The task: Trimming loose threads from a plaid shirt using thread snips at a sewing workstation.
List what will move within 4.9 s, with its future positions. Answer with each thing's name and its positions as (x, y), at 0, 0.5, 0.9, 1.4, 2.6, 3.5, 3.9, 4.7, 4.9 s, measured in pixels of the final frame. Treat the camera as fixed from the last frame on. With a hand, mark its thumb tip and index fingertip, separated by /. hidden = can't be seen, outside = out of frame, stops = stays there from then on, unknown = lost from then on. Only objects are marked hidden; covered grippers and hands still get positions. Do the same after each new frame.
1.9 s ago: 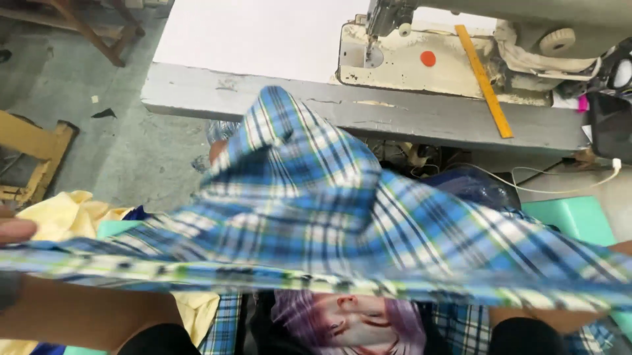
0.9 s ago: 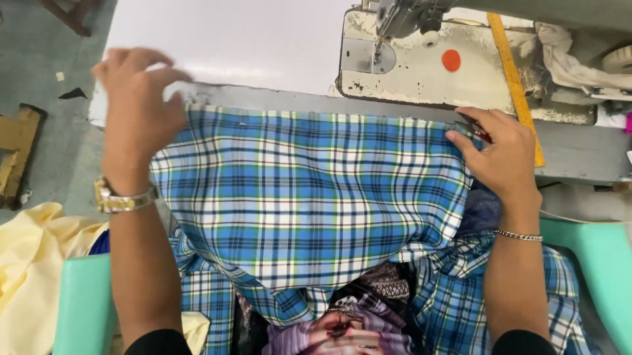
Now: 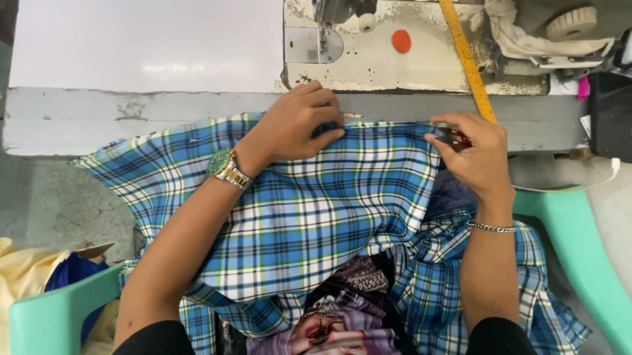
red-handled thread snips: (452, 137) (444, 153) (446, 154) (426, 121) (400, 118) (397, 120) (393, 122) (390, 124) (388, 124)
left hand: (345, 134)/(338, 128) (395, 116)/(387, 112) (378, 131)/(376, 122) (379, 134)/(362, 136) (374, 126)/(381, 128) (380, 124)/(374, 128) (376, 127)/(372, 132) (374, 132)/(369, 138) (372, 133)/(365, 139)
right hand: (424, 134)/(429, 125) (418, 150)/(424, 144) (418, 153)/(427, 151) (406, 121)/(408, 117) (386, 127)/(400, 112) (387, 124)/(401, 121) (383, 128)/(398, 122) (382, 130)/(398, 125) (380, 132)/(396, 126)

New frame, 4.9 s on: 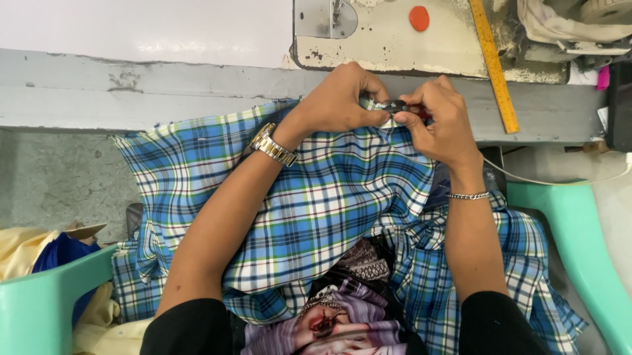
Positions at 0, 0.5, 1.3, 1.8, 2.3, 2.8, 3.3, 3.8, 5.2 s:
blue plaid shirt: (306, 199) (310, 197) (308, 199) (310, 199) (293, 201) (280, 211) (294, 217) (305, 223) (276, 204)
red-handled thread snips: (404, 107) (403, 110) (424, 104) (418, 111) (414, 121) (444, 143) (461, 157) (543, 159) (405, 122)
left hand: (387, 116)/(379, 122) (388, 118)/(388, 114) (391, 112)/(389, 111) (382, 65)/(376, 74) (378, 104)/(369, 113) (396, 123)/(379, 126) (325, 126)/(295, 148) (152, 146)/(157, 147) (351, 111)/(349, 100)
right hand: (395, 116)/(411, 110) (392, 118)/(406, 108) (396, 115)/(406, 94) (388, 121)/(405, 112) (390, 127)/(393, 117) (401, 149)/(412, 121) (466, 157)/(439, 155) (539, 155)/(514, 144) (382, 137)/(386, 118)

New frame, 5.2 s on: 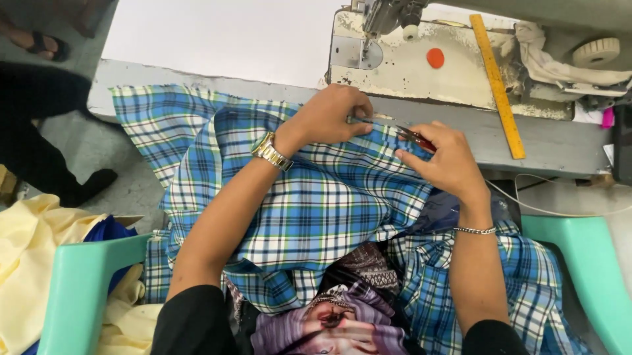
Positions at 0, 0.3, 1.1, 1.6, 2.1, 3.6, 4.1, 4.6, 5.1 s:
red-handled thread snips: (417, 139) (419, 120) (407, 127) (403, 127) (402, 128) (397, 129) stops
left hand: (370, 126)/(369, 117) (380, 128)/(377, 126) (379, 129)/(392, 126) (381, 128)/(395, 124) (379, 126)/(388, 126) (381, 131)/(386, 125) (381, 132)/(381, 125) (370, 126)/(379, 127) (368, 129)/(376, 127)
right hand: (396, 151)/(401, 135) (419, 124)/(419, 119) (397, 130)/(407, 119) (394, 132)/(405, 126) (393, 133)/(406, 127) (388, 134)/(401, 130) (390, 130)/(402, 126) (385, 133)/(398, 127) (387, 132)/(399, 130)

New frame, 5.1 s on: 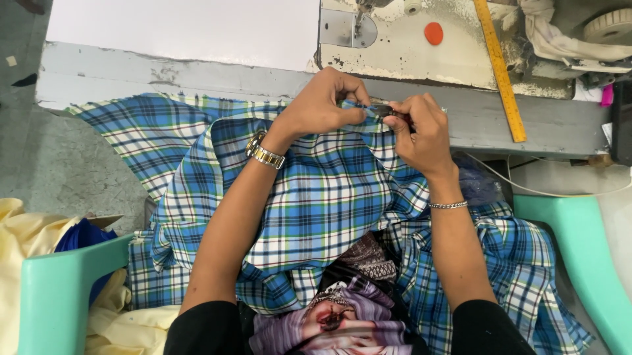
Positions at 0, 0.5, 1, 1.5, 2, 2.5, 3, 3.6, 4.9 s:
red-handled thread snips: (391, 112) (389, 113) (388, 113) (405, 112) (393, 114) (410, 119) (387, 96) (379, 106) (372, 110)
left hand: (365, 115)/(374, 113) (366, 115)/(374, 112) (370, 117)/(373, 115) (371, 115)/(385, 111) (371, 116)/(386, 110) (361, 114)/(367, 112) (357, 110)/(363, 110) (354, 111)/(368, 109) (352, 114)/(353, 119)
right hand: (384, 118)/(397, 115) (381, 119)/(395, 116) (379, 119)/(394, 115) (397, 116)/(405, 108) (386, 118)/(398, 113) (386, 116)/(397, 121) (373, 104)/(384, 88) (368, 111)/(379, 102) (363, 114)/(378, 111)

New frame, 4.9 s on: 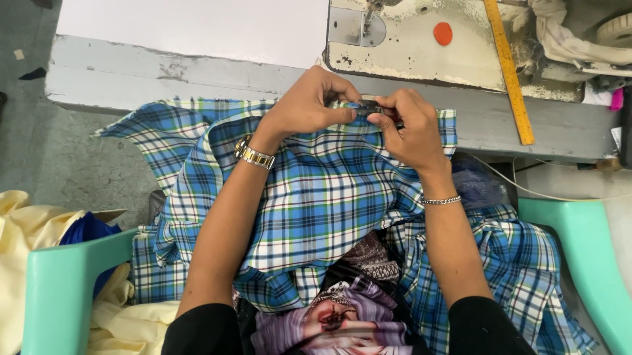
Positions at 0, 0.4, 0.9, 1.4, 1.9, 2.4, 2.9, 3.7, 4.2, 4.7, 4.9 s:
red-handled thread snips: (379, 109) (378, 109) (373, 109) (373, 108) (374, 108) (371, 107) (369, 107) (368, 104) (365, 105) stops
left hand: (360, 113)/(360, 118) (359, 112)/(359, 115) (357, 112)/(352, 117) (358, 113)/(348, 114) (357, 113)/(346, 115) (357, 114)/(347, 115) (357, 118)/(367, 79) (357, 116)/(365, 77) stops
right hand: (370, 113)/(385, 110) (372, 114)/(385, 111) (366, 117)/(381, 109) (366, 116)/(381, 109) (365, 112)/(378, 107) (365, 115)/(379, 109) (364, 112)/(374, 103) (362, 112)/(374, 104) (358, 113)/(372, 103) stops

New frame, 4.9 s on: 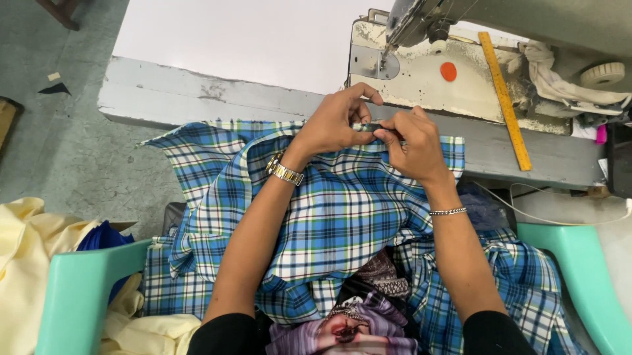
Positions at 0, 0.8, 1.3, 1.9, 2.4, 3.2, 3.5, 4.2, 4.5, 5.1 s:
blue plaid shirt: (314, 211) (321, 210) (324, 209) (328, 209) (316, 207) stops
red-handled thread snips: (379, 128) (425, 133) (413, 149) (421, 144) (392, 133) (385, 129) stops
left hand: (372, 137)/(380, 104) (375, 106)/(368, 114) (371, 95)/(360, 110) (381, 135)/(383, 138) (379, 136)/(381, 133) (376, 135)/(377, 130) (377, 131)/(378, 133) (372, 128)/(377, 132) (372, 131)/(376, 135) (370, 134)/(373, 135)
right hand: (374, 132)/(383, 128) (413, 128)/(410, 127) (392, 147)/(400, 147) (398, 150)/(406, 134) (383, 137)/(390, 130) (380, 132)/(389, 125) (383, 133)/(390, 129) (382, 131)/(391, 128) (377, 128)/(388, 123) (377, 131)/(386, 123)

